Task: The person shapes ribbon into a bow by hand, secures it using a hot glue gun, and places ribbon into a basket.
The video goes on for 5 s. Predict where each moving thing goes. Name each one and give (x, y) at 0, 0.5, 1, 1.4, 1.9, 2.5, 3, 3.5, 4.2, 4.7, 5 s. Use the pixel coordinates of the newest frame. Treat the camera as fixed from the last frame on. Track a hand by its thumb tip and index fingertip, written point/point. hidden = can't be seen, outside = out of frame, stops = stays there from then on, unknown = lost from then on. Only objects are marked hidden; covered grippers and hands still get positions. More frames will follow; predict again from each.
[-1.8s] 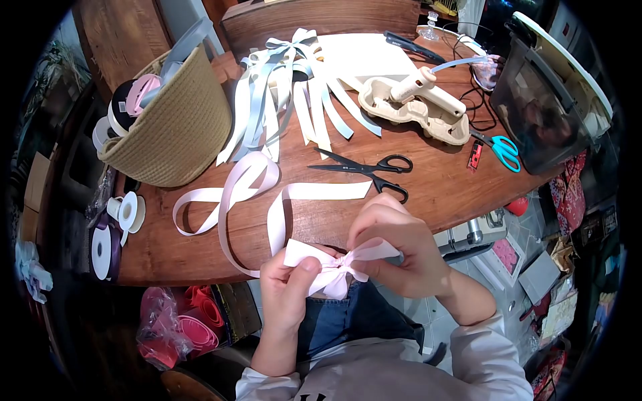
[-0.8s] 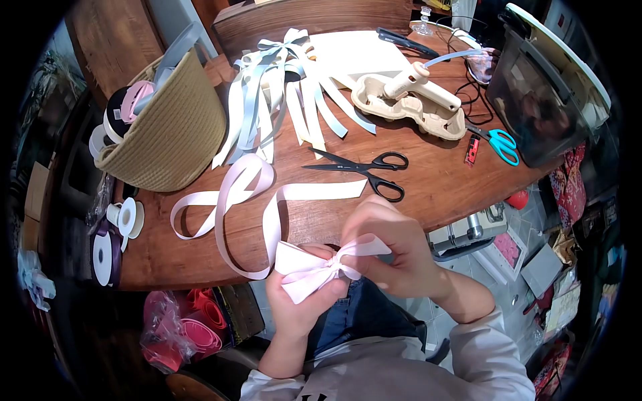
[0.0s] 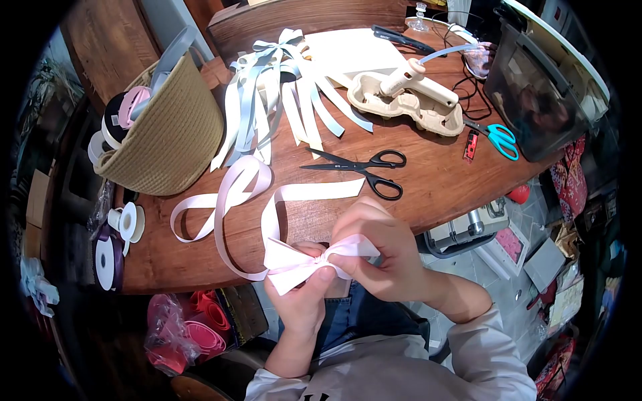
pink ribbon bow: (322, 261) (323, 260) (310, 262) (288, 274) (309, 304) (286, 297) (287, 282) (291, 286) (297, 300) (295, 302) (294, 289)
left hand: (332, 267)/(313, 250) (329, 269)/(306, 247) (315, 270)/(294, 254) (290, 281)/(273, 257) (316, 304)/(289, 284) (296, 303)/(274, 279) (293, 291)/(270, 267) (302, 291)/(278, 274) (335, 298)/(320, 278) (331, 293)/(311, 269) (303, 292)/(285, 280)
right hand: (338, 257)/(340, 251) (337, 260)/(340, 251) (354, 301)/(392, 216) (322, 322)/(349, 232) (346, 295)/(348, 239) (343, 349)/(355, 265) (361, 321)/(362, 230) (347, 316)/(350, 227) (311, 309)/(326, 293) (301, 295)/(300, 290) (339, 288)/(323, 247)

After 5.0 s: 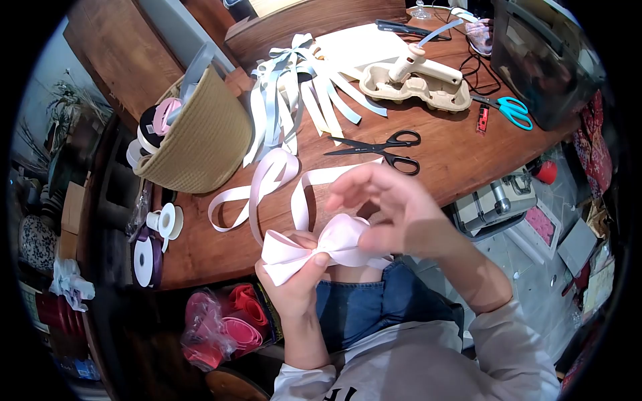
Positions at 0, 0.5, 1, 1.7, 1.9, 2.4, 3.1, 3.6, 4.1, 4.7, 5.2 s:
pink ribbon bow: (317, 251) (324, 246) (144, 222) (61, 74) (92, 45) (182, 112) (190, 133) (192, 137) (201, 125) (247, 148) (261, 159)
left hand: (325, 252)/(309, 243) (327, 254)/(309, 235) (128, 250)/(134, 188) (39, 108)/(67, 66) (99, 70)/(116, 43) (197, 133)/(180, 114) (212, 154)/(192, 136) (211, 158)/(193, 140) (214, 145)/(200, 124) (245, 152)/(238, 143) (256, 160)/(247, 149)
right hand: (352, 236)/(337, 202) (344, 219)/(334, 214) unknown

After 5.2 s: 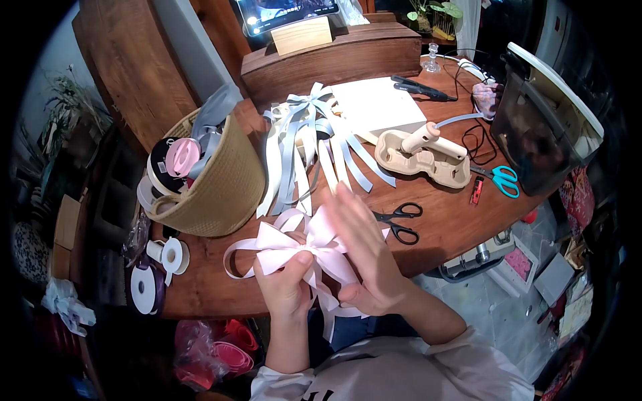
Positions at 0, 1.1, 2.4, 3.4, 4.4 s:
pink ribbon bow: (305, 249) (334, 267) (294, 256) (341, 323) (329, 285)
left hand: (303, 252)/(289, 234) (334, 270)/(325, 255) (291, 260)/(279, 243) (358, 320)/(337, 313) (333, 297)/(304, 255)
right hand: (345, 297)/(339, 198) (368, 241)/(305, 231) (337, 303)/(351, 216) (354, 335)/(359, 277) (355, 304)/(343, 236)

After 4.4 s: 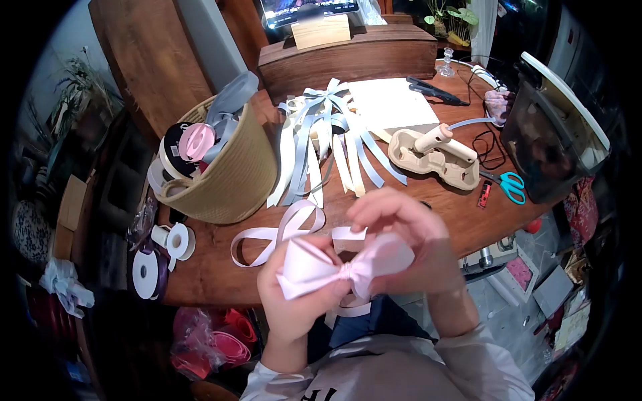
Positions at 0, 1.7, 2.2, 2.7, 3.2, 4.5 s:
pink ribbon bow: (347, 271) hidden hidden (306, 82) (310, 124) (310, 124)
loose pink ribbon length: (282, 229) (282, 229) (282, 229) (282, 229) (282, 229) (128, 115)

